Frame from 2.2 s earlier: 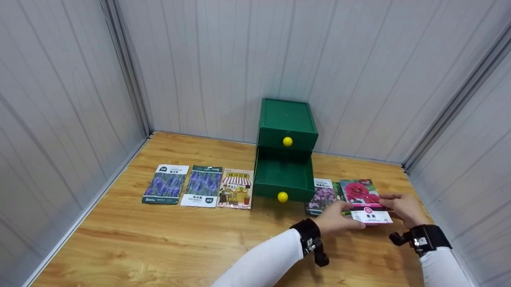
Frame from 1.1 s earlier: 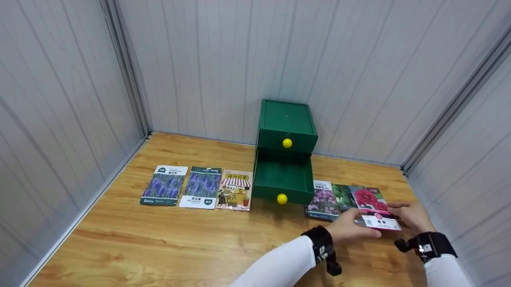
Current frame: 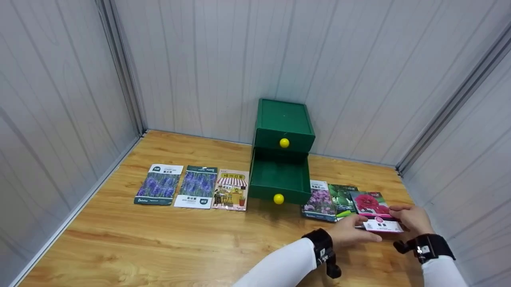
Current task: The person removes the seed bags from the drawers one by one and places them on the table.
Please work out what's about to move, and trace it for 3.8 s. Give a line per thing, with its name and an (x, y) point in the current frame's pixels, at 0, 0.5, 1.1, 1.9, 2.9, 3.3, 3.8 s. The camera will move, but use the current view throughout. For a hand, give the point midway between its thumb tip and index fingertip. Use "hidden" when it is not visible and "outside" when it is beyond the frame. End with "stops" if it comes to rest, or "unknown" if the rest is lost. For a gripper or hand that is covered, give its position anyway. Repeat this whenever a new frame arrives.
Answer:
red flower seed packet: (375, 211) (378, 211) (382, 208) (383, 206) (383, 209) (381, 209) (395, 215)
left hand: (371, 228) (372, 231) (371, 236) (367, 237) (362, 237) (352, 227) (317, 189)
right hand: (388, 208) (392, 207) (397, 204) (400, 201) (397, 205) (392, 198) (352, 185)

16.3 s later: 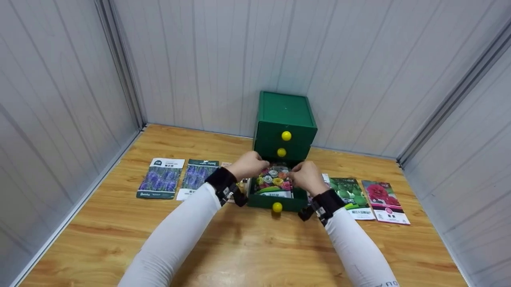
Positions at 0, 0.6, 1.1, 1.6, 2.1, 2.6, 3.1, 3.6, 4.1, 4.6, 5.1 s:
multicolored flower seed packet: (273, 181) (279, 181) (280, 180) (279, 181) (279, 180) (279, 178) (278, 176) (276, 179) (272, 182) (268, 187) (263, 191)
left hand: (263, 165) (270, 176) (273, 177) (274, 179) (278, 174) (270, 171) (259, 165) (255, 167) (254, 171) (250, 176) (244, 181)
right hand: (286, 174) (288, 179) (289, 180) (288, 181) (289, 179) (289, 173) (290, 174) (289, 177) (286, 181) (283, 184) (278, 188)

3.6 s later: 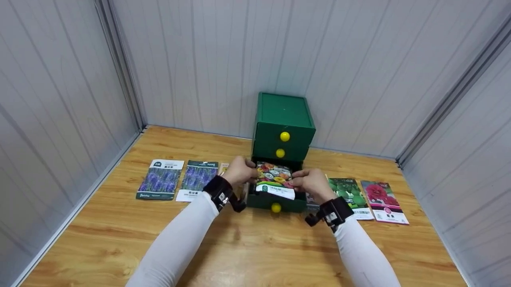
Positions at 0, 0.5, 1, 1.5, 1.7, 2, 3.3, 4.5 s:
multicolored flower seed packet: (275, 179) (271, 182) (267, 187) (262, 192) (257, 198) (251, 205) (229, 225) (225, 234)
left hand: (254, 168) (253, 171) (249, 176) (243, 182) (237, 188) (230, 195) (209, 215) (206, 225)
right hand: (288, 178) (285, 181) (282, 184) (277, 188) (272, 193) (265, 199) (247, 218) (242, 230)

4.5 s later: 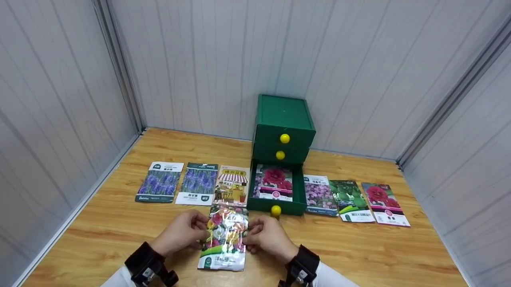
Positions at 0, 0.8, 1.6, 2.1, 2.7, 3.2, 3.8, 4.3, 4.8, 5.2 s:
left hand: (206, 228) (204, 228) (204, 229) (204, 229) (203, 219) (214, 200) (249, 178) (265, 178) (266, 180) (268, 184)
right hand: (242, 233) (239, 231) (239, 231) (239, 230) (251, 221) (277, 198) (287, 179) (288, 182) stops

